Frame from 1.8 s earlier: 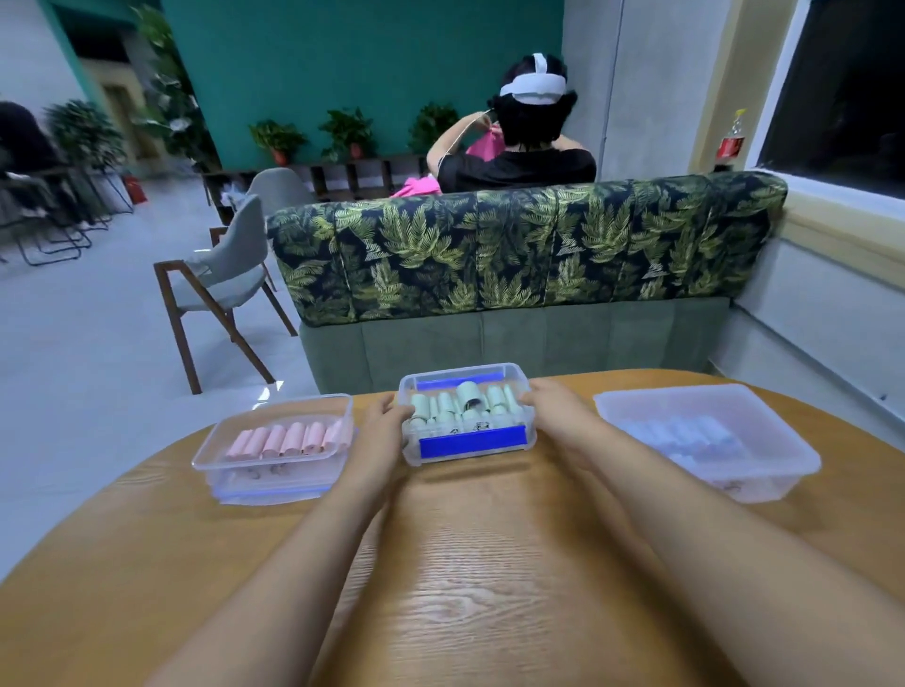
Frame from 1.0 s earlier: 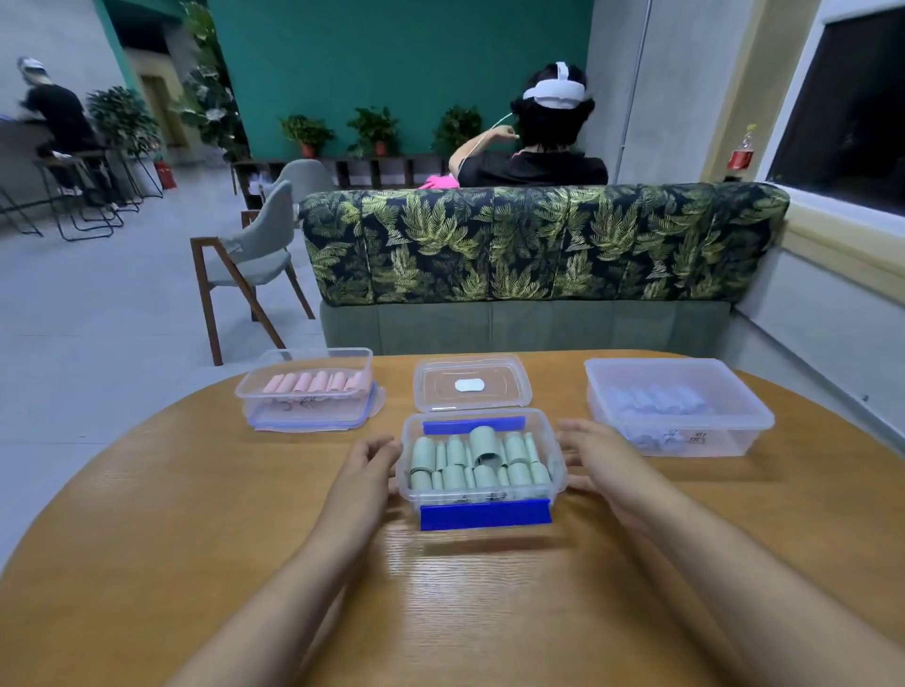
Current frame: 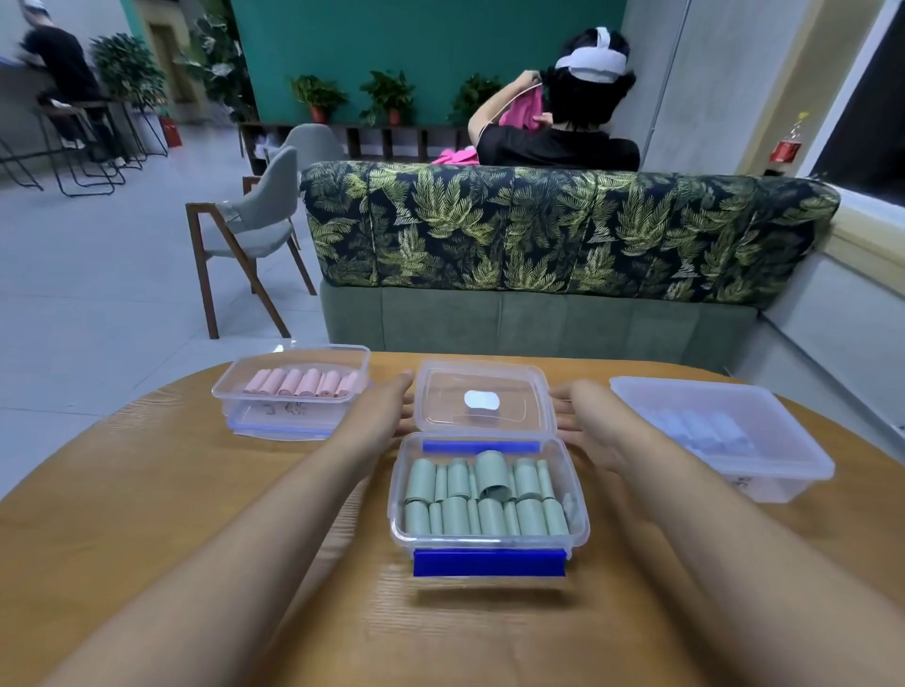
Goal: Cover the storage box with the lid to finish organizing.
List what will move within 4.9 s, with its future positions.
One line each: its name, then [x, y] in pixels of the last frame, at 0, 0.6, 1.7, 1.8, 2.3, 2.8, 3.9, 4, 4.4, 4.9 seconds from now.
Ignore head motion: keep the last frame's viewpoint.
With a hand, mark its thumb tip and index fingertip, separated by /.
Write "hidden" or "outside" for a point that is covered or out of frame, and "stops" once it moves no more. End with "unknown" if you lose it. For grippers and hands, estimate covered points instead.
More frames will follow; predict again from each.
clear box with blue latches holding green rolls: [488, 506] [488, 506] [484, 513] [483, 511] [482, 508] [490, 496] [520, 429] stops
clear lid with blue sticker: [482, 399] [495, 431] [485, 483] [484, 482] [484, 484] [489, 473] [512, 407] stops
clear box holding pink rolls: [296, 387] [296, 387] [296, 387] [296, 387] [296, 387] [296, 387] [297, 388] [295, 389] [284, 469] [285, 505]
left hand: [408, 373]/[431, 394] [362, 429]/[393, 424] [487, 427]/[458, 431] [499, 426]/[456, 445] [491, 436]/[478, 437] [400, 408]/[409, 411] [197, 354]/[236, 368] [189, 360]/[229, 371] [140, 445]/[188, 464] [144, 411]/[176, 428]
right hand: [556, 398]/[538, 401] [605, 422]/[574, 429] [511, 596]/[509, 516] [517, 585]/[511, 513] [519, 546]/[508, 516] [459, 540]/[437, 499] [342, 383]/[327, 384] [351, 387]/[337, 386] [349, 444]/[344, 456] [367, 433]/[361, 440]

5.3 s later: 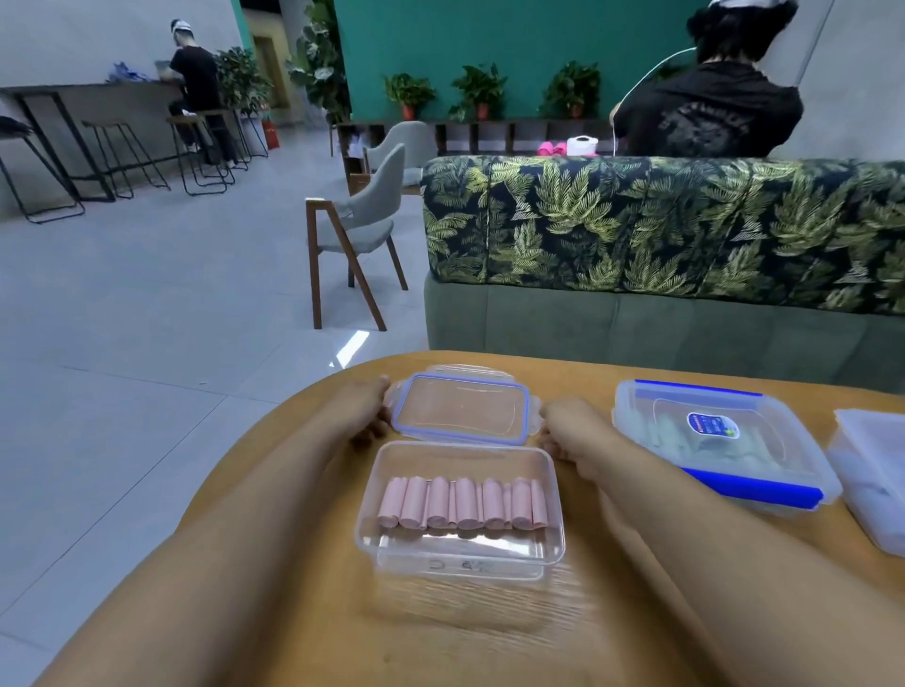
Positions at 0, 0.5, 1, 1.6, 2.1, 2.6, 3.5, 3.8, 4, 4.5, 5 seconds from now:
clear box holding pink rolls: [461, 511] [461, 511] [461, 511] [461, 511] [461, 511] [457, 519] [468, 521] [460, 523] [458, 521] [464, 505] [475, 428]
clear lid with blue rim seal: [462, 408] [457, 386] [462, 458] [460, 491] [460, 497] [459, 495] [460, 496] [455, 498] [458, 497] [471, 486] [478, 411]
left hand: [383, 370]/[390, 416] [362, 362]/[378, 383] [371, 421]/[361, 449] [374, 463]/[373, 478] [372, 462]/[382, 459] [372, 466]/[390, 412] [440, 568]/[421, 467] [431, 444]/[426, 436] [440, 438]/[433, 458] [414, 400]/[433, 422] [369, 472]/[364, 457]
right hand: [552, 428]/[543, 432] [550, 404]/[541, 403] [569, 450]/[566, 428] [560, 498]/[559, 469] [558, 503]/[551, 470] [550, 499]/[528, 433] [472, 436]/[496, 468] [466, 516]/[462, 451] [490, 578]/[471, 479] [502, 551]/[485, 477] [473, 456]/[445, 414]

